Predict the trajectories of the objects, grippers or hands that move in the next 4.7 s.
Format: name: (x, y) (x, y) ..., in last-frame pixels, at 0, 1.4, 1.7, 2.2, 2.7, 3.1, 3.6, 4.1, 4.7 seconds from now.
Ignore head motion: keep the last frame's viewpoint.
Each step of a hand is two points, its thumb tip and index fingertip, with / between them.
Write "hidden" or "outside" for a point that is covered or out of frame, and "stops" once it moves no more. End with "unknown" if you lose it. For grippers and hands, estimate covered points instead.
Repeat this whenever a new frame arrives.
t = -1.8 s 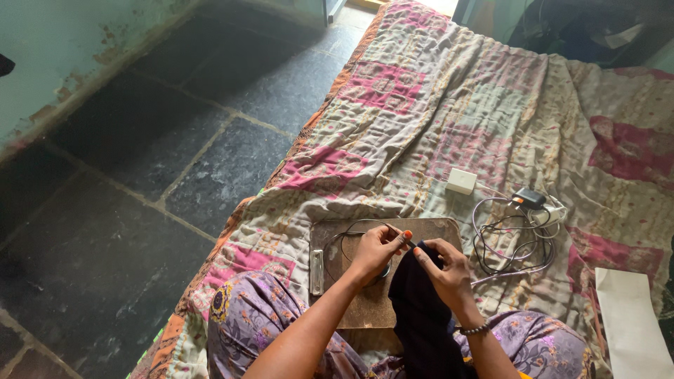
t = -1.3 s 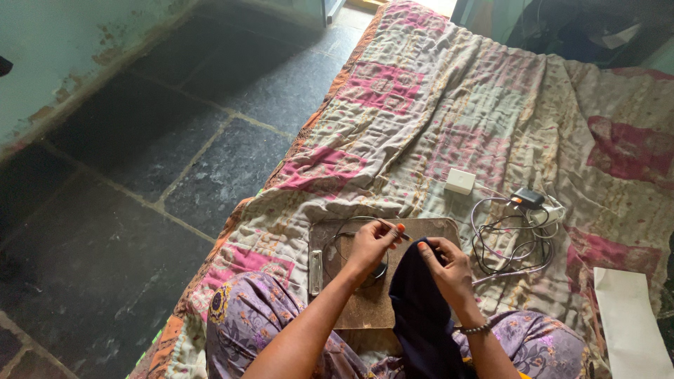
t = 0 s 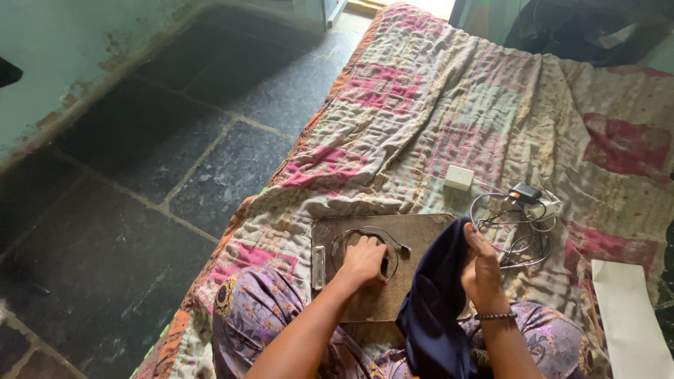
black charger with thin cable: (383, 263) (409, 244) (408, 243) (403, 240) (403, 247) (361, 203) (402, 238) stops
left hand: (383, 282)/(382, 253) (420, 247)/(411, 231) (424, 244)/(411, 238) (399, 225)/(402, 229) (411, 242)/(411, 233) (365, 202)/(357, 193) (412, 246)/(408, 225) stops
right hand: (470, 228)/(464, 225) (413, 254)/(418, 235) (412, 256)/(417, 248) (417, 250)/(424, 250) (420, 249)/(423, 250) (417, 257)/(420, 246) (419, 246)/(420, 232) (415, 254)/(422, 238) (415, 252)/(422, 240)

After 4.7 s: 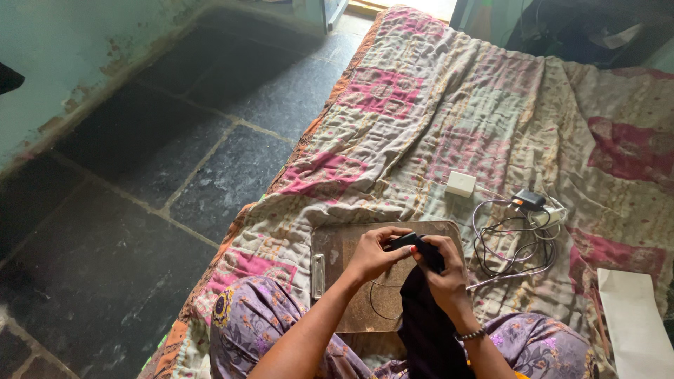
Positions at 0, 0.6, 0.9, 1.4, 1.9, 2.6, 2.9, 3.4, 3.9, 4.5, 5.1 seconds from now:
black charger with thin cable: (402, 243) (404, 242) (414, 241) (410, 245) (366, 203) (408, 241) (403, 246) (404, 248) (404, 248) (408, 246) (411, 256)
left hand: (412, 250)/(410, 233) (411, 249)/(413, 233) (419, 258)/(416, 226) (419, 257)/(421, 231) (377, 208)/(365, 195) (414, 250)/(413, 229) (414, 260)/(412, 230) (414, 256)/(418, 236) (414, 257)/(420, 239) (419, 256)/(422, 237) (420, 270)/(422, 241)
right hand: (415, 255)/(422, 243) (417, 252)/(424, 236) (426, 246)/(421, 243) (424, 248)/(416, 260) (407, 258)/(404, 268) (428, 248)/(431, 233) (419, 253)/(422, 250) (419, 252)/(420, 243) (423, 250)/(418, 259) (447, 239)/(433, 248) (425, 246)/(422, 250)

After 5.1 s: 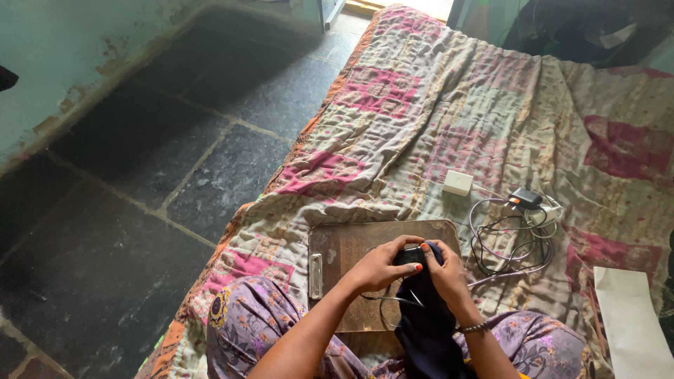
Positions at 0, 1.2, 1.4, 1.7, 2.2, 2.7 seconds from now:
black charger with thin cable: (410, 256) (406, 247) (407, 248) (404, 242) stops
left hand: (419, 269)/(421, 241) (415, 257)/(416, 232) (419, 257)/(420, 232) (417, 251)/(413, 227) (416, 247)/(419, 229) (413, 246)/(416, 229)

